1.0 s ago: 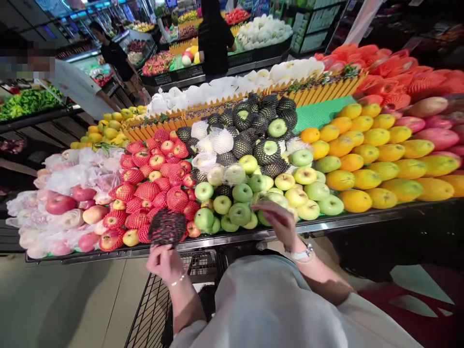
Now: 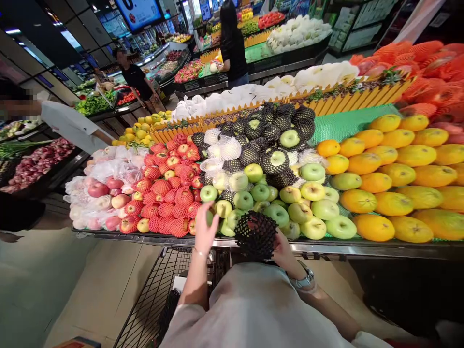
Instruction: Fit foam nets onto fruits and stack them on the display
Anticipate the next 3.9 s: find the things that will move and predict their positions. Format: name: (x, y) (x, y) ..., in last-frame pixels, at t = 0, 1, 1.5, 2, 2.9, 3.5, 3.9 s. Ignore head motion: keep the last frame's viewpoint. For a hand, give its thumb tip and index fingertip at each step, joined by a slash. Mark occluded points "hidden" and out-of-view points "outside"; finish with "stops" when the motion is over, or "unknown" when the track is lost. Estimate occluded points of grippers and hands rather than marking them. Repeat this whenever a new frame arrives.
black foam net: (256, 235) (236, 235) (226, 238) (227, 232) (232, 230) (245, 231) (256, 222)
green apple: (208, 194) (200, 218) (214, 231) (221, 231) (233, 228) (246, 231) (257, 222)
left hand: (216, 215)/(215, 202) (187, 217)/(195, 209) (213, 235)/(211, 222) (206, 235)/(217, 221) (210, 223)/(223, 214) (229, 220)/(242, 217) (248, 215)/(246, 204)
right hand: (257, 251)/(258, 229) (239, 249)/(229, 232) (231, 255)/(218, 245) (235, 246)/(222, 227) (237, 264)/(242, 211) (240, 255)/(251, 220) (276, 247)/(287, 204)

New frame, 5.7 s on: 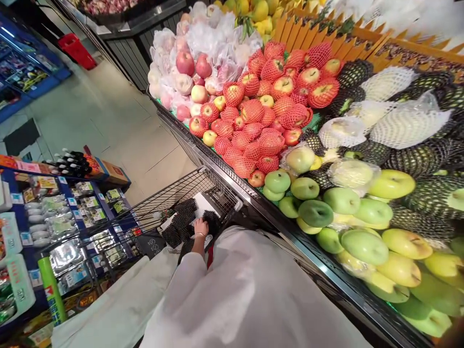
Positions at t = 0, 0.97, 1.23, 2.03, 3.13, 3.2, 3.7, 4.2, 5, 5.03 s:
white foam net: hidden hidden hidden (329, 243) (356, 249) (348, 242) (298, 226) (269, 201) (283, 192) (286, 192)
pale yellow apple in clear wrap: (299, 159) (299, 159) (299, 159) (299, 159) (299, 159) (299, 159) (299, 159) (300, 154) (326, 167) (327, 168)

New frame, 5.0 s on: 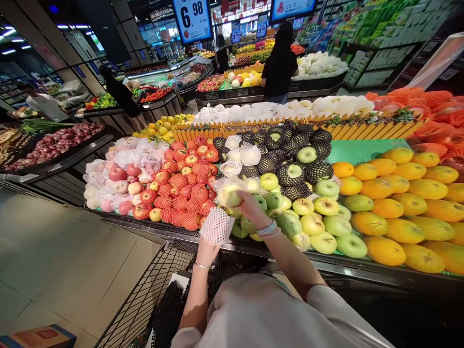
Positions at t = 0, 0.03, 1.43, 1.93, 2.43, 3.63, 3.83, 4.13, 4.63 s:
white foam net: (217, 226) (217, 225) (234, 223) (243, 221) (257, 213) (242, 227) (241, 229) (237, 223) (231, 187)
pale yellow apple in clear wrap: (231, 196) (231, 196) (234, 216) (244, 218) (256, 211) (242, 225) (241, 227) (237, 221) (231, 187)
left hand: (221, 234)/(224, 218) (222, 234)/(225, 218) (239, 221)/(231, 202) (241, 220)/(235, 204) unknown
right hand: (236, 190)/(231, 188) (237, 191)/(232, 188) (249, 219)/(246, 204) (262, 216)/(262, 215) (267, 214)/(255, 205) (247, 223)/(248, 206) (249, 232)/(246, 213) (243, 239)/(246, 219) (259, 227)/(255, 214)

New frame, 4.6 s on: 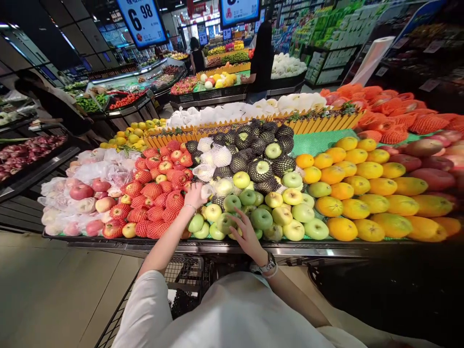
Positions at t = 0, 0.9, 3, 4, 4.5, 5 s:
white foam net: (205, 192) (198, 199) stops
pale yellow apple in clear wrap: (205, 192) (198, 199) stops
white foam net: hidden hidden (213, 223) (197, 259) (206, 241) (229, 236)
left hand: (205, 199)/(200, 186) (164, 209)/(167, 205) (211, 232)/(207, 227) (188, 269)/(189, 270) (194, 242)/(199, 236) (220, 238)/(225, 228)
right hand: (232, 228)/(227, 217) (226, 234)/(221, 227) (227, 227)/(226, 213) (204, 253)/(204, 248) (214, 249)/(217, 250) (226, 237)/(223, 226)

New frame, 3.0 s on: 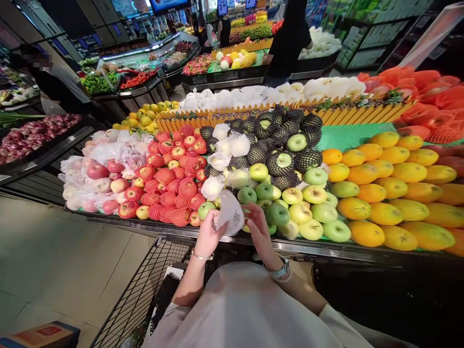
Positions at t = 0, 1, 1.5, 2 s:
white foam net: (230, 214) (209, 246) (220, 231) (245, 228)
left hand: (227, 222)/(223, 217) (199, 254)/(199, 254) (208, 230)/(212, 224) (236, 229)/(240, 219)
right hand: (246, 219)/(245, 205) (217, 241)/(217, 237) (229, 239)/(231, 240) (242, 228)/(238, 217)

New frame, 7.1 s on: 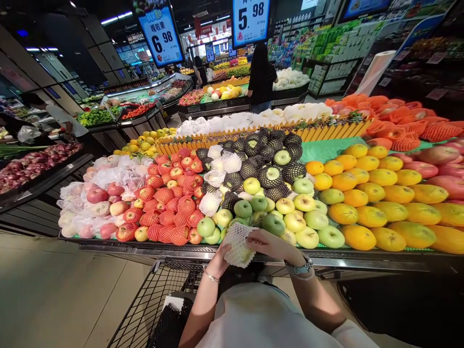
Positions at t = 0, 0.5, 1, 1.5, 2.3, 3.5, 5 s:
white foam net: (239, 245) (234, 242) (231, 241) (225, 234) (232, 230) (226, 236) (224, 237)
pale green apple in clear wrap: (237, 242) (234, 242) (231, 241) (225, 233) (231, 232) (226, 235) (224, 237)
left hand: (231, 244)/(235, 233) (221, 232)/(232, 231) (217, 230)/(230, 228) (204, 230)/(217, 221) (216, 237)/(212, 234) (216, 233)/(223, 225) (216, 238)/(210, 229)
right hand: (243, 242)/(250, 250) (243, 226)/(236, 237) (237, 241)/(234, 237) (232, 253)/(236, 215) (239, 231)/(229, 229) (233, 235)/(229, 211) (234, 254)/(228, 252)

